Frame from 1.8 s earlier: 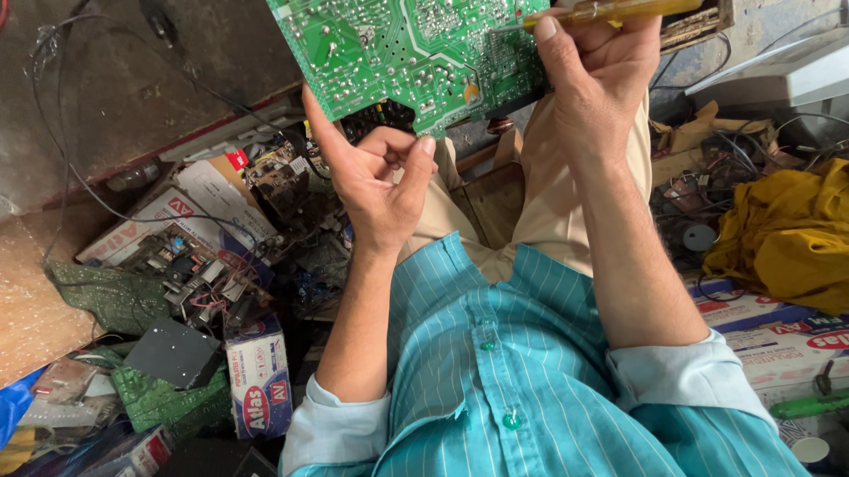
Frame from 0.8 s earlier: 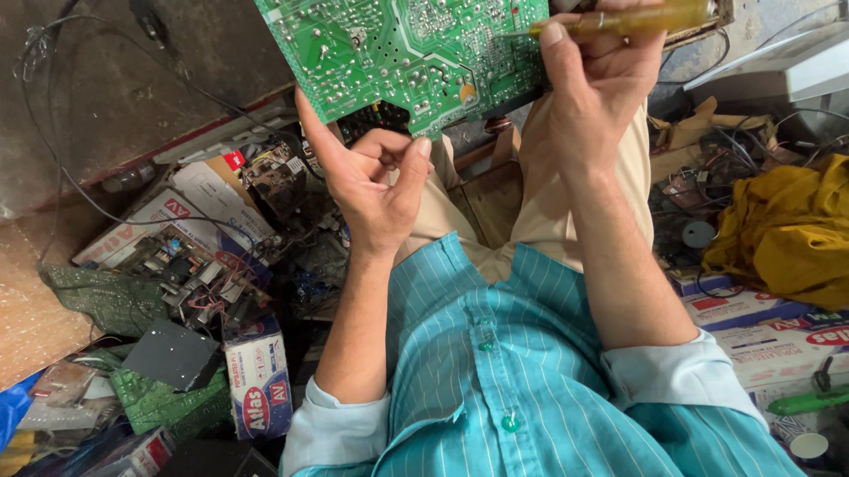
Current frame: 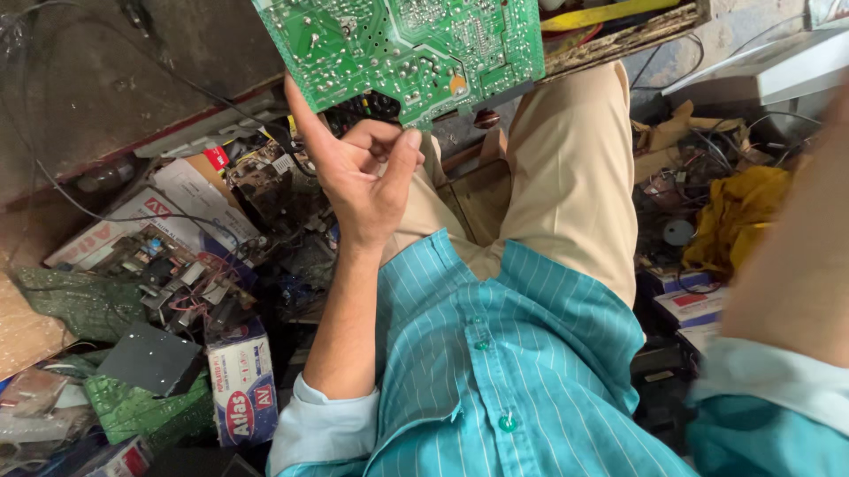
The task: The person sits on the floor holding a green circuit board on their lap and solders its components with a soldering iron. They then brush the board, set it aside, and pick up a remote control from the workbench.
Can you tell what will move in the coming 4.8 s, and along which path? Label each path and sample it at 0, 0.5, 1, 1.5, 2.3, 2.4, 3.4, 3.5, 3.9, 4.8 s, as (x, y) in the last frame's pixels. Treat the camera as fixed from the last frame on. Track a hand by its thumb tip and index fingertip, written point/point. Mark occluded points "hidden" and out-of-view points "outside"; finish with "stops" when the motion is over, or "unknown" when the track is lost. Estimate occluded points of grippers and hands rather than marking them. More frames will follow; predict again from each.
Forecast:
yellow-handled screwdriver: (607, 31) (615, 33) (623, 35) (602, 42) (594, 55) (599, 50) (596, 47) (604, 45) (597, 43) (591, 35)
right hand: outside (829, 15)/outside (567, 46)/(620, 19) (546, 50)/(599, 25) (537, 57)/(588, 34) (540, 55)/(593, 32) (538, 49)/(592, 29) (541, 46)/(595, 27) (539, 46)/(591, 28) (540, 38)/(589, 16)

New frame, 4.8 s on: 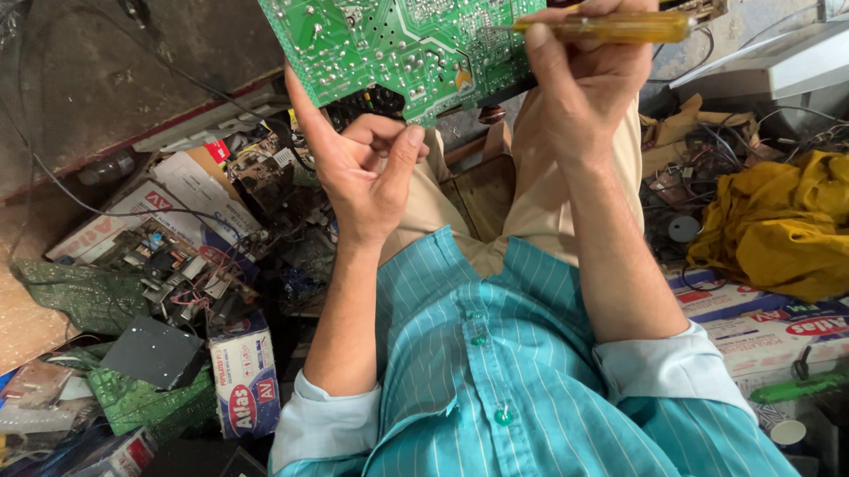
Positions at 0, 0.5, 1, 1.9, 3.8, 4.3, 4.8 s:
green circuit board with wired components: (406, 34) (407, 35) (406, 35) (404, 34) outside stops
yellow-handled screwdriver: (597, 28) (593, 90) (567, 106) (542, 115) hidden hidden hidden
left hand: (410, 131)/(293, 79) (408, 128)/(289, 72) (409, 129)/(290, 71) (406, 127)/(289, 70) (221, 143)/(263, 101) unknown
right hand: (544, 30)/(595, 7) (548, 58)/(592, 57) (520, 69)/(562, 75) (503, 69)/(532, 85) (291, 207)/(203, 89) (424, 188)/(406, 127) (460, 207)/(444, 147)

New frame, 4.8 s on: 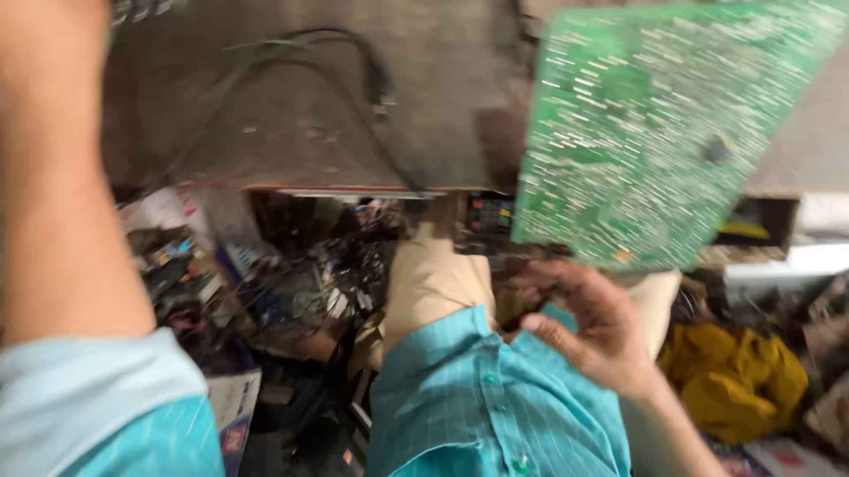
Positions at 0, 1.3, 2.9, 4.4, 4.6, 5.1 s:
green circuit board with wired components: (650, 126) (600, 151) (575, 116) (605, 48) (600, 44) (598, 50)
right hand: (540, 319)/(544, 266) (718, 139)/(728, 119) outside/(814, 126) (737, 82)/outside (764, 67)/(785, 31) (669, 72)/(686, 85)

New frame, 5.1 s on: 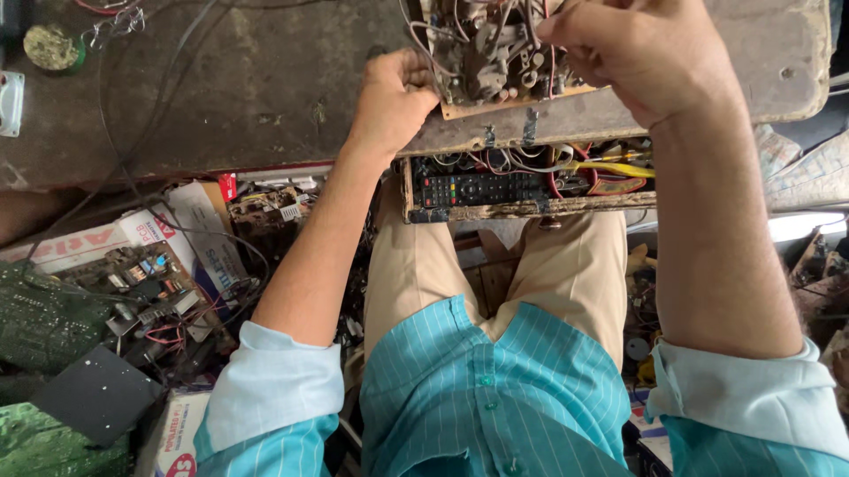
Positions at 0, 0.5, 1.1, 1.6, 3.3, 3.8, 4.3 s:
green circuit board with wired components: (511, 40) (516, 65) (513, 62) (509, 61) (550, 57) (527, 42) (526, 32)
black power cord with plug: (179, 53) (179, 53) (179, 53) (179, 53) (179, 53) (179, 53) (321, 6)
left hand: (433, 90)/(445, 69) (429, 83)/(440, 67) (419, 63)/(430, 63) (418, 82)/(427, 53) unknown
right hand: (558, 37)/(572, 44) (577, 60)/(584, 46) (616, 83)/(602, 74) (605, 59)/(615, 8) (644, 82)/(660, 61) (598, 41)/(621, 23) (708, 155)/(741, 136)

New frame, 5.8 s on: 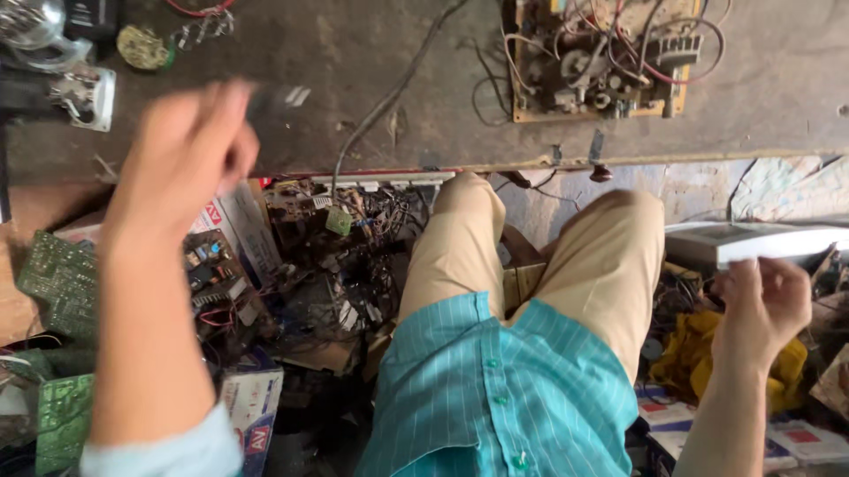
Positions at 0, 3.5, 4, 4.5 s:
black power cord with plug: (398, 87) (426, 76) stops
left hand: (251, 111)/(257, 156) (394, 171)/(403, 171) (392, 165)/(405, 168) (395, 168)/(403, 160)

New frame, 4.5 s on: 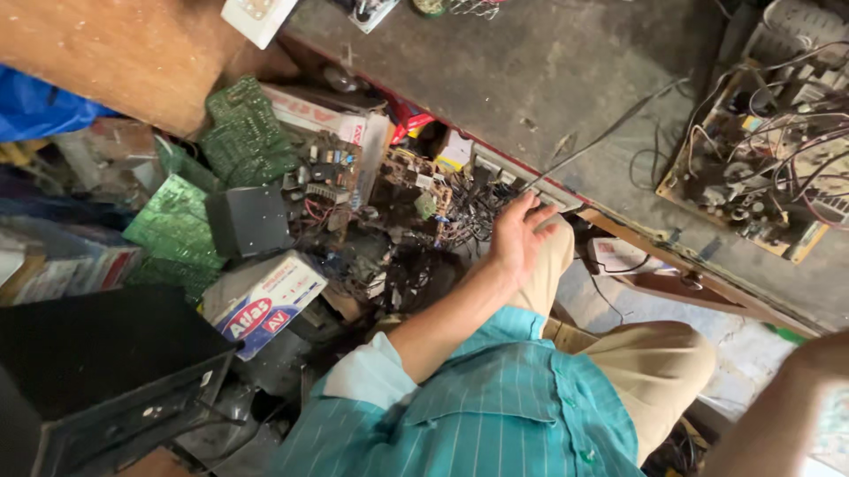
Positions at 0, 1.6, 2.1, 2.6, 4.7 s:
left hand: (528, 189)/(534, 188) outside unknown
right hand: outside/(848, 323) (432, 167)/(451, 157) (417, 156)/(435, 151) (559, 185)/(503, 166) outside

